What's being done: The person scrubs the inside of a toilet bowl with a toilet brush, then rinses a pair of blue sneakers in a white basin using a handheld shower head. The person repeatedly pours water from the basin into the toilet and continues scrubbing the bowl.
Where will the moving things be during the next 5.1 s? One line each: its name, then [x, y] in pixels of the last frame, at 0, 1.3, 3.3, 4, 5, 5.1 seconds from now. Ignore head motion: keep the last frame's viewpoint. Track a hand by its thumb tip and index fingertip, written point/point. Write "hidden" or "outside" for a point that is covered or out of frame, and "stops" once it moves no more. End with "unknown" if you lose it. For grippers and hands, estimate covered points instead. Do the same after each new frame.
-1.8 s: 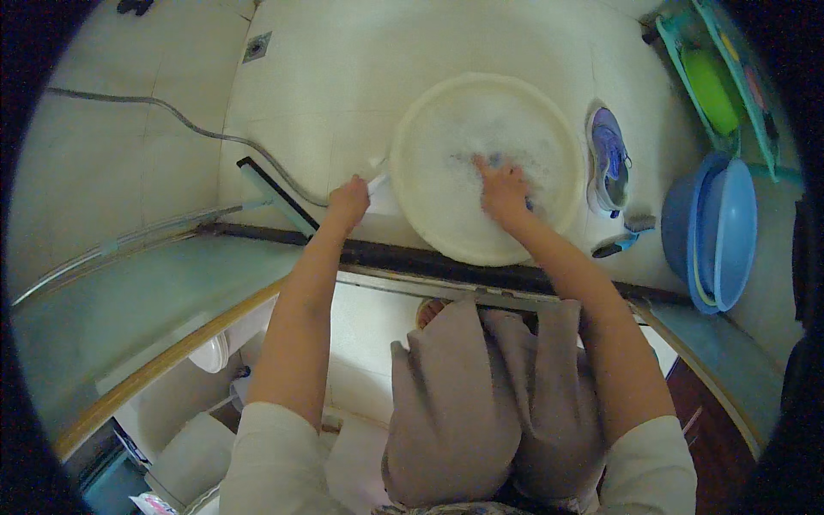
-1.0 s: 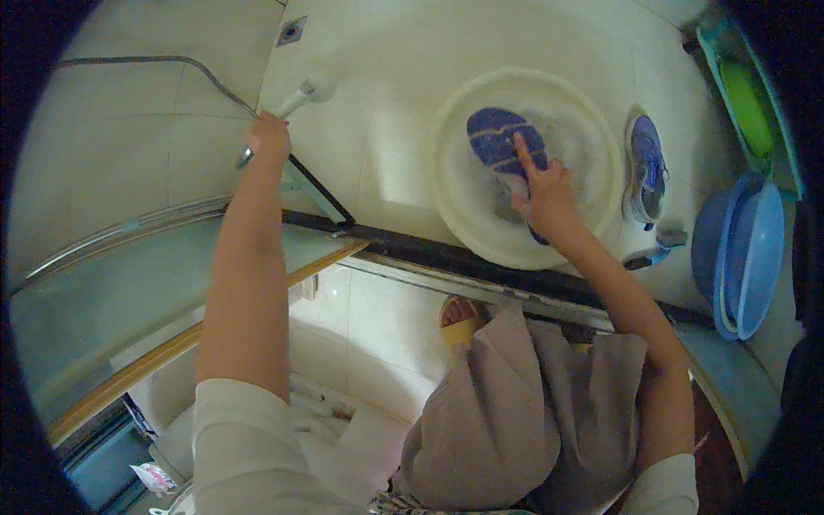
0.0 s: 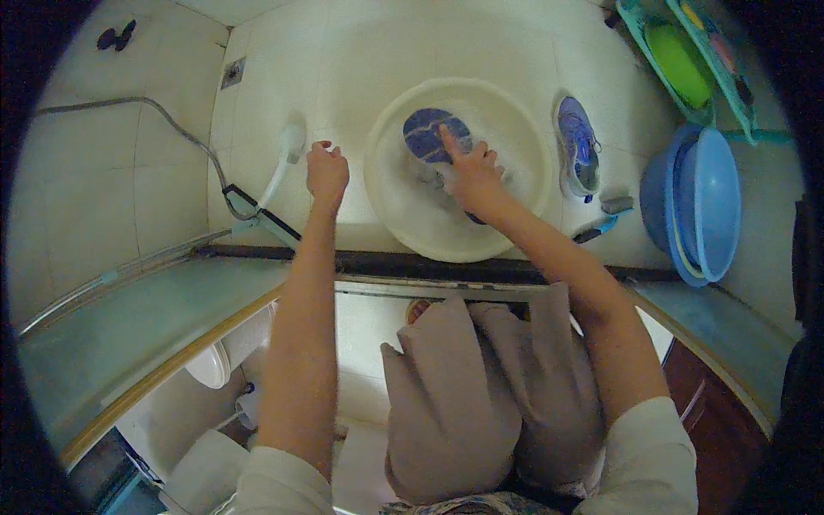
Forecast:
blue sneaker: [443, 147] [471, 128] [549, 121] stops
white plastic basin: [460, 170] [460, 170] [460, 170] [470, 167] [476, 276] [471, 329]
crumpled white tissue: hidden [431, 271] [200, 369] hidden [202, 356] [202, 356]
left hand: [335, 149]/[323, 143] [423, 260]/[430, 257] [214, 363]/[198, 362] [386, 246]/[365, 226] [358, 365]/[328, 329] [355, 403]/[327, 370]
right hand: [454, 184]/[446, 131] [483, 170]/[466, 115] [544, 214]/[551, 197] [543, 190]/[552, 157] [620, 260]/[630, 220] [633, 285]/[644, 237]

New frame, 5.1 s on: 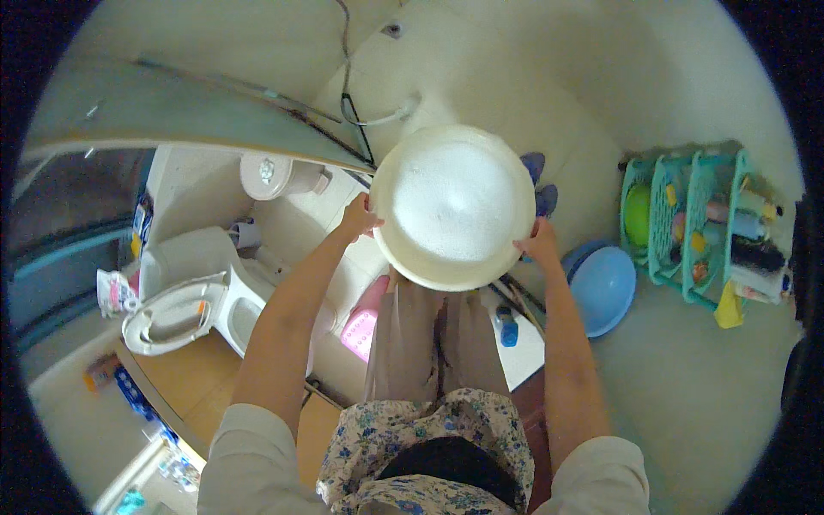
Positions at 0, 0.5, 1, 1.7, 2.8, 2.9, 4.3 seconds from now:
white plastic basin: [452, 207] [381, 271] [286, 321] [284, 345] [246, 381] [244, 379] [449, 218]
left hand: [385, 222]/[377, 204] [324, 302]/[314, 283] [287, 363]/[278, 354] [301, 381]/[301, 378] [243, 395]/[241, 396] [239, 397]/[237, 398] [298, 330]/[291, 318]
right hand: [517, 243]/[530, 228] [479, 273]/[489, 248] [341, 288]/[340, 267] [294, 305]/[294, 292] [275, 341]/[278, 342] [277, 345]/[279, 346] [485, 239]/[488, 236]

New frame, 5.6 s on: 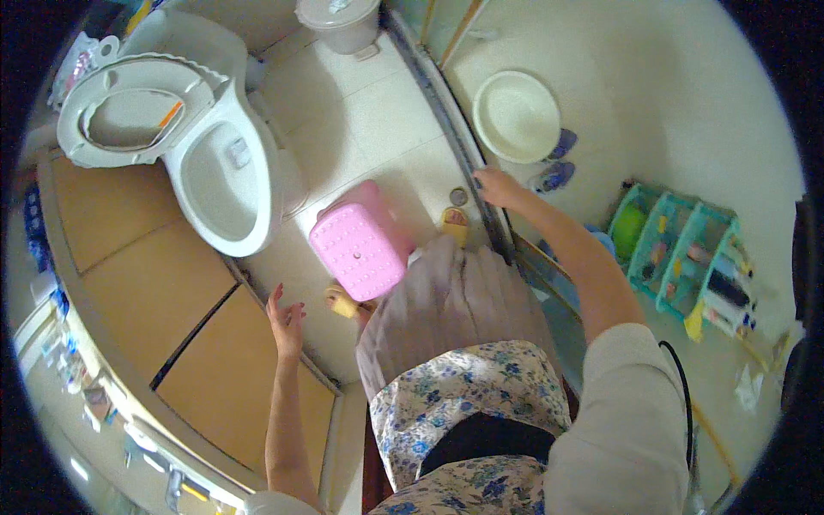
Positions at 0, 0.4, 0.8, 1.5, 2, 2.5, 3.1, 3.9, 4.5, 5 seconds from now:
left hand: [299, 305]/[284, 285] [321, 335]/[301, 316] [281, 345]/[257, 324] [306, 317]/[277, 295] [360, 304]/[326, 279] [327, 248]/[316, 227] [375, 246]/[366, 235] [377, 240]/[371, 241] [385, 189]/[380, 191] outside
right hand: [483, 191]/[475, 177] [513, 202]/[508, 176] [692, 264]/[703, 223] [680, 177]/[678, 169] [650, 182]/[645, 174] [531, 63]/[526, 53] outside outside outside outside

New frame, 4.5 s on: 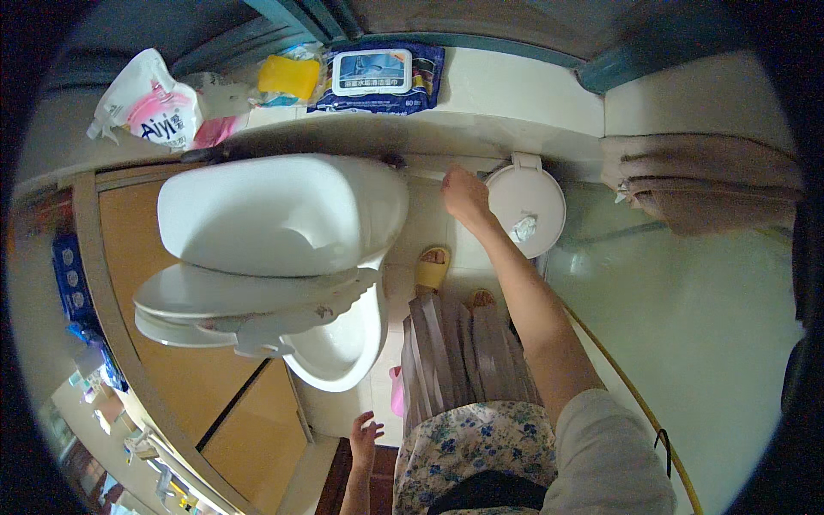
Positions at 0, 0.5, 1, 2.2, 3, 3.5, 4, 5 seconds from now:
crumpled white tissue: [524, 229] [524, 229] [517, 234] [483, 351] [540, 378] [533, 230] [541, 206] [541, 206]
white toilet brush: [431, 175] [486, 245] [465, 291] [482, 329] [419, 376] [360, 410] [334, 394] [350, 306]
left hand: [374, 424]/[372, 415] [492, 300]/[504, 300] [484, 310]/[489, 318] [479, 332]/[494, 336] [409, 375]/[418, 372] [348, 406]/[357, 404] [323, 389]/[332, 388] [321, 412]/[325, 406]
right hand: [449, 182]/[453, 181] [513, 293]/[509, 295] [521, 237]/[522, 230] [487, 344]/[477, 346] [542, 380]/[542, 375] [544, 230]/[547, 221] [491, 290]/[491, 286] [359, 329]/[362, 311]

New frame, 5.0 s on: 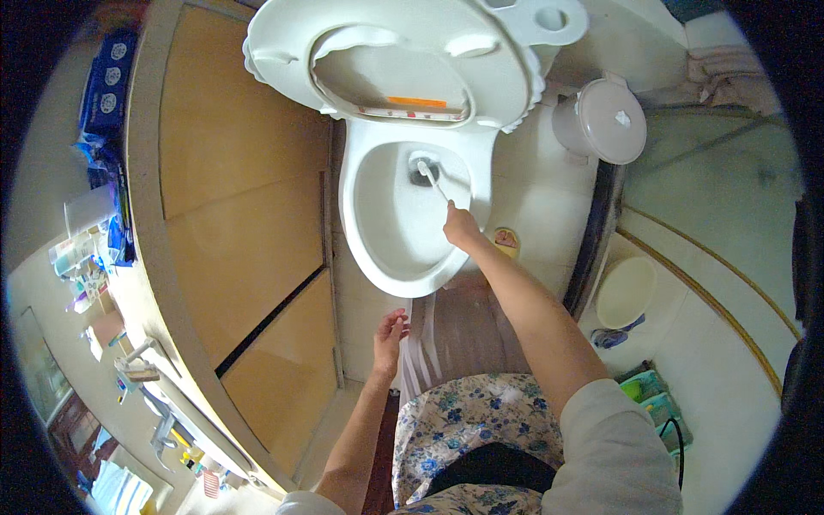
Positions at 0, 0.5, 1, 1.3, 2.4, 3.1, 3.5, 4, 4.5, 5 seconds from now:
white toilet brush: [442, 194] [428, 213] [431, 186] [425, 208] [407, 229] [407, 224] [457, 203] [467, 208] [428, 222] [421, 229]
left hand: [401, 319]/[404, 313] [345, 319]/[351, 313] [346, 321]/[351, 316] [346, 320]/[351, 316] [340, 320]/[346, 316] [339, 327]/[345, 321] [335, 328]/[341, 324] [333, 331]/[339, 326] [338, 331]/[344, 327] [336, 337]/[342, 332]
right hand: [451, 220]/[453, 202] [432, 246]/[441, 223] [426, 201]/[429, 196] [427, 220]/[423, 222] [409, 276]/[418, 245] [429, 269]/[420, 235] [472, 242]/[468, 213] [480, 249]/[477, 217] [435, 262]/[439, 233] [431, 272]/[434, 242]

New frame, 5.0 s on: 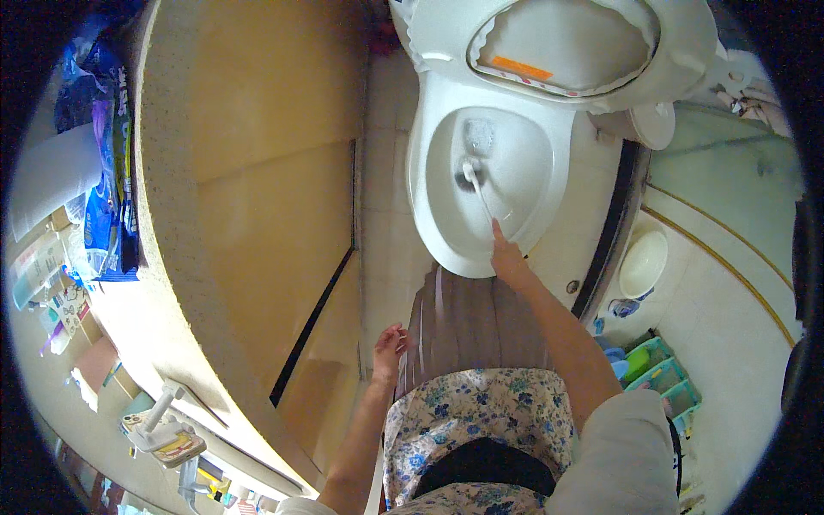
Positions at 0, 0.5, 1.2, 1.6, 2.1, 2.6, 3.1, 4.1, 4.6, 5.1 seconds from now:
white toilet brush: [485, 206] [500, 146] [509, 160] [448, 174] [481, 171] [478, 214] [499, 241] [534, 157] [528, 153] [524, 177]
left hand: [396, 332]/[400, 326] [391, 334]/[396, 330] [393, 331]/[397, 325] [389, 336]/[393, 330] [394, 333]/[398, 328] [405, 338]/[407, 333] [403, 322]/[408, 316] [448, 362]/[452, 335] [442, 341]/[459, 309] [451, 322]/[462, 280]
right hand: [498, 251]/[499, 220] [515, 167]/[505, 145] [511, 161]/[511, 167] [446, 196]/[445, 186] [482, 196]/[476, 186] [500, 246]/[491, 223] [509, 286]/[511, 263] [526, 180]/[529, 167] [523, 162]/[523, 170] [528, 203]/[522, 205]

